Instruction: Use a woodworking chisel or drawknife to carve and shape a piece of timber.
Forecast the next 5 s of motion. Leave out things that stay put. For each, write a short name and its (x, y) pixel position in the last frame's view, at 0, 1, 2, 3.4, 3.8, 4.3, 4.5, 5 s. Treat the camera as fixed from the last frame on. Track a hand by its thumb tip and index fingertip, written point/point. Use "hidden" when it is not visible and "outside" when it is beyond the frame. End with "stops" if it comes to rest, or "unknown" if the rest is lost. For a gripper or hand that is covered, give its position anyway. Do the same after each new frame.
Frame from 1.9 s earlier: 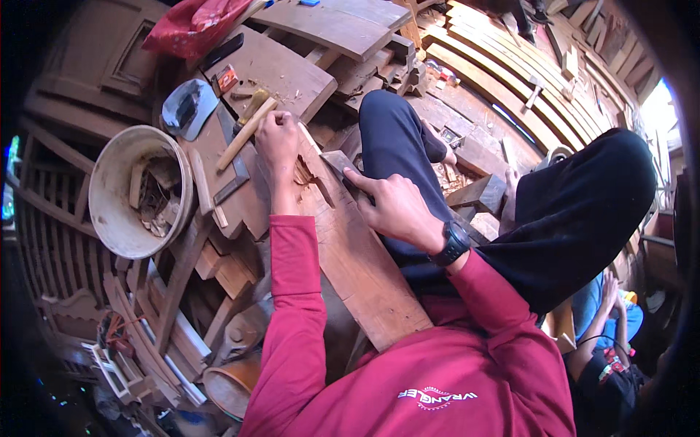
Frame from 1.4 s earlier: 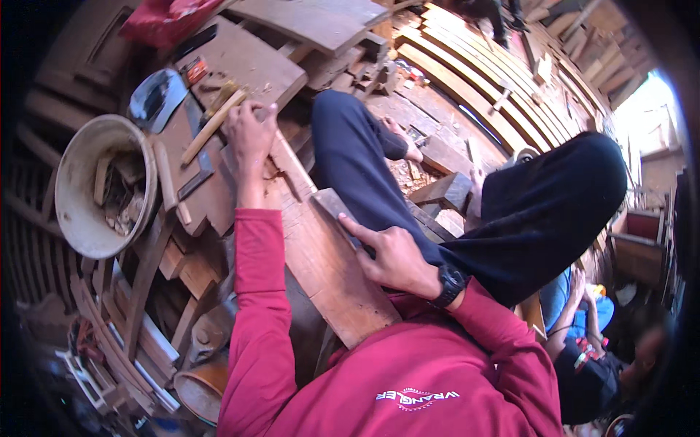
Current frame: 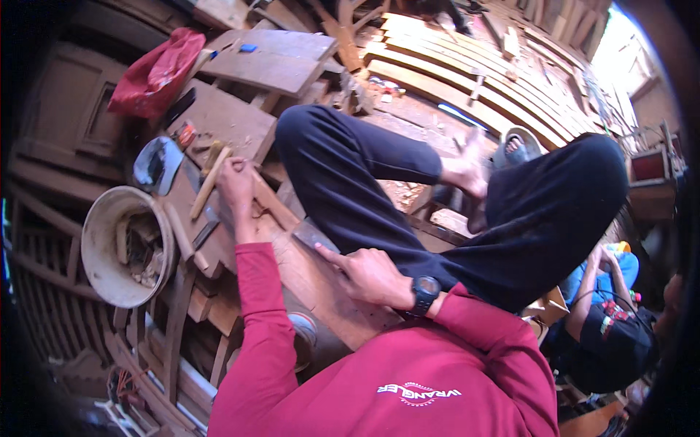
wide chisel with dark handle: (322, 247) (316, 242) (295, 230) (299, 236) stops
right hand: (344, 276)/(320, 242) (348, 269)/(324, 238) (325, 251)/(305, 221) (415, 162)/(416, 171) (405, 174)/(406, 182) (390, 177)/(393, 188) (405, 176)/(408, 183) (369, 168)/(375, 161)

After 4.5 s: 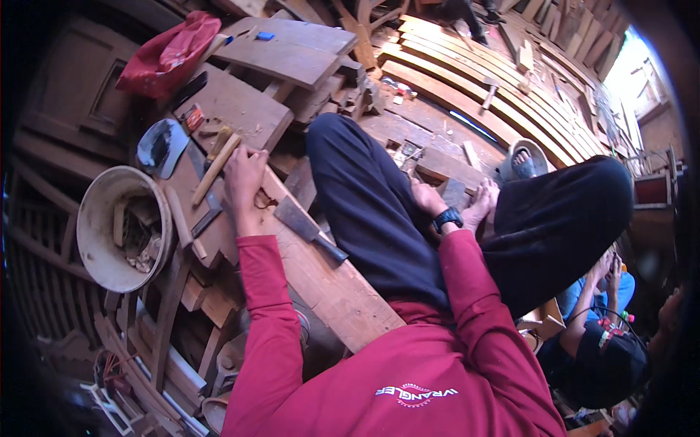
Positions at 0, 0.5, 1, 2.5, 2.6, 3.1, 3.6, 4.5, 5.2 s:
wide chisel with dark handle: (310, 229) (310, 229) (317, 234) (294, 196) (294, 185) (303, 187) (299, 192) (297, 204) (295, 209)
left hand: (263, 150)/(252, 154) (264, 148)/(253, 152) (262, 151)/(253, 157) (258, 138)/(255, 149) (261, 132)/(260, 143) (271, 139)/(259, 151) (261, 138)/(250, 150) (252, 150)/(244, 162) (249, 148)/(243, 164)
right hand: (413, 179)/(414, 186) (380, 167)/(386, 161) (351, 260)/(332, 222) (314, 211)/(310, 194) (315, 205)/(310, 188) (317, 206)/(312, 184) (312, 212)/(309, 189) (314, 220)/(308, 206) (306, 219)/(301, 205)

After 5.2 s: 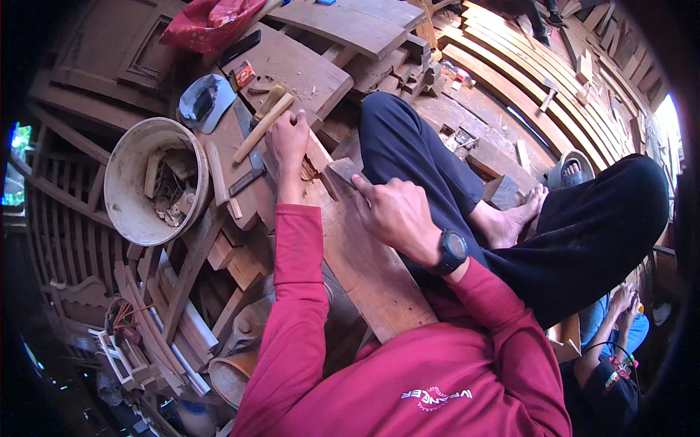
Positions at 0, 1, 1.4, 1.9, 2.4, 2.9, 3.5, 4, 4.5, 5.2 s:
wide chisel with dark handle: (351, 179) (344, 178) (348, 167) (357, 166) (352, 173) (342, 175) (344, 174) (349, 175) (345, 176) (335, 163)
right hand: (358, 192)/(355, 176) (352, 197)/(349, 184) (356, 186)/(354, 174) (374, 184)/(362, 169) (361, 189)/(360, 182) (351, 196)/(347, 179) (354, 195)/(351, 179) (358, 194)/(350, 177) (366, 202)/(347, 176) (350, 187)/(336, 165)

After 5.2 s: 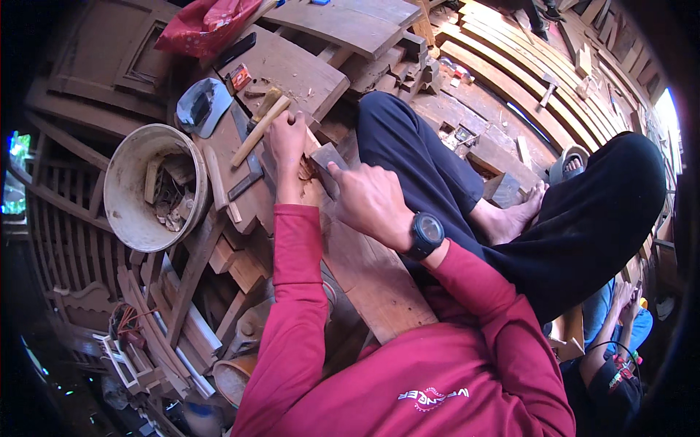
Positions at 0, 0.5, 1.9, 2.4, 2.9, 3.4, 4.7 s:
right hand: (349, 189)/(334, 168) (359, 190)/(342, 166) (358, 185)/(341, 164) (360, 183)/(342, 160) (355, 183)/(341, 164) (355, 181)/(339, 157) (355, 174)/(354, 175)

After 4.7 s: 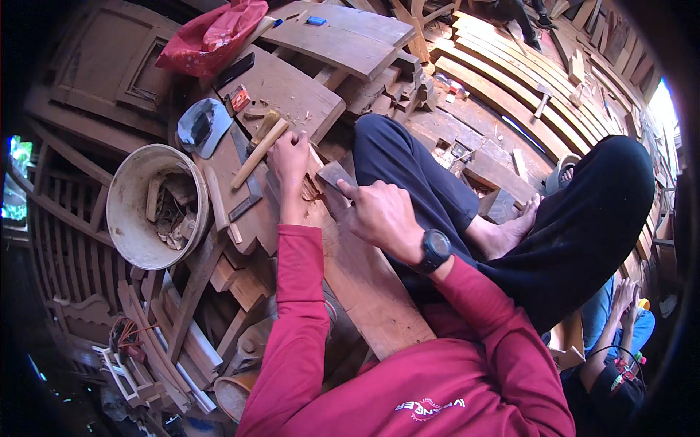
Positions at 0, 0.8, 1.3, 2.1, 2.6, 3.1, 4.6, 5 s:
wide chisel with dark handle: (340, 182) (343, 183) (342, 181) (342, 184) (347, 177) (350, 174) (366, 140) (370, 152)
notched timber plank: (354, 267) (354, 263) (355, 264) (362, 266) (367, 257) (358, 257) (350, 197) (347, 189)
left hand: (304, 129)/(296, 144) (305, 130)/(296, 145) (307, 129)/(297, 144) (311, 128)/(304, 141) (314, 121)/(307, 133) (311, 122)/(303, 134) (326, 93)/(317, 105) (329, 91)/(318, 105)
right hand: (352, 196)/(352, 197) (364, 206)/(346, 179) (360, 202)/(344, 178) (358, 207)/(339, 180) (369, 202)/(351, 177) (360, 190)/(356, 169) (372, 159)/(372, 138) (388, 178)/(372, 149)

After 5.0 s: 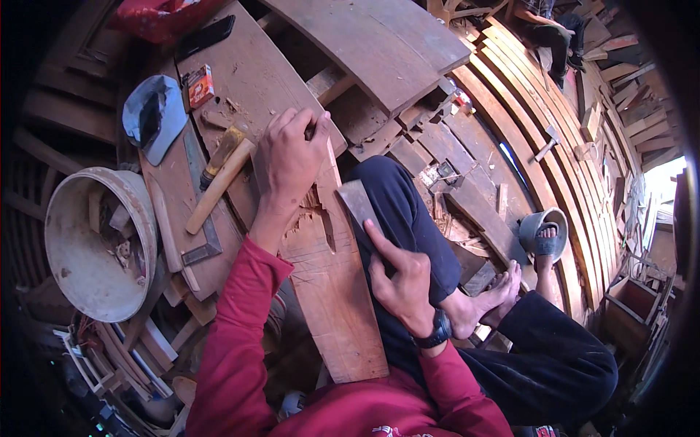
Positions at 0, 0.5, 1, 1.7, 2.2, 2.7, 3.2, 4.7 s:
wide chisel with dark handle: (364, 221) (362, 223) (355, 208) (362, 215) (362, 207) (355, 196) (346, 207) (347, 208)
left hand: (328, 114)/(308, 128) (329, 115)/(309, 128) (321, 111)/(305, 125) (314, 112)/(311, 127) (313, 111)/(316, 128) (309, 111)/(312, 126) (305, 108)/(310, 122) (301, 107)/(311, 122)
right hand: (379, 258)/(370, 221) (377, 262)/(363, 222) (370, 252)/(358, 209) (377, 258)/(365, 217) (376, 249)/(366, 207) (367, 238)/(359, 199) (363, 252)/(350, 209) (357, 253)/(352, 209)

